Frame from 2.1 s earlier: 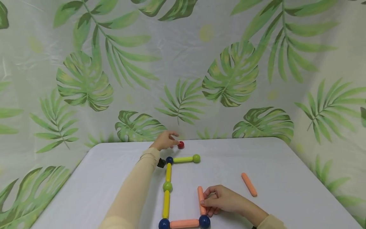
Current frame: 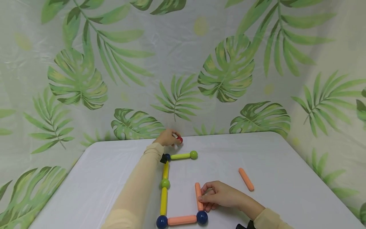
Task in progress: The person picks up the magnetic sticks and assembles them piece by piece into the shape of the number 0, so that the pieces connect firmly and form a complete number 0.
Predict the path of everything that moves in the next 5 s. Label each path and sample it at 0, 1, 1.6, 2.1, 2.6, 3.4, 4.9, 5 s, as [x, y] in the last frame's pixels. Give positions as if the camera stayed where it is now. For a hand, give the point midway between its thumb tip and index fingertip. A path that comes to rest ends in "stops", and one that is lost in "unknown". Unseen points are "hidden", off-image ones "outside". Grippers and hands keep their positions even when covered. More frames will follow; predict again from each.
red magnetic ball: [180, 140] [189, 159] [195, 174] [196, 178] stops
left hand: [184, 140] [193, 159] [198, 174] [199, 178] [199, 178] [186, 158] [179, 157] [179, 157]
right hand: [202, 197] [201, 196] [201, 196] [201, 196] [207, 194] [232, 173] [243, 174] [240, 171]

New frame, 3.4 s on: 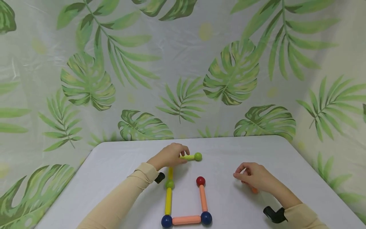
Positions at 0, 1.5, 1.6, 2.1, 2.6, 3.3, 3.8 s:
salmon-orange magnetic stick: [250, 183] [249, 181] [246, 178] [224, 166] [206, 161] [199, 166] [199, 167]
right hand: [236, 175] [247, 176] [245, 173] [224, 163] [208, 158] [200, 163] [200, 165]

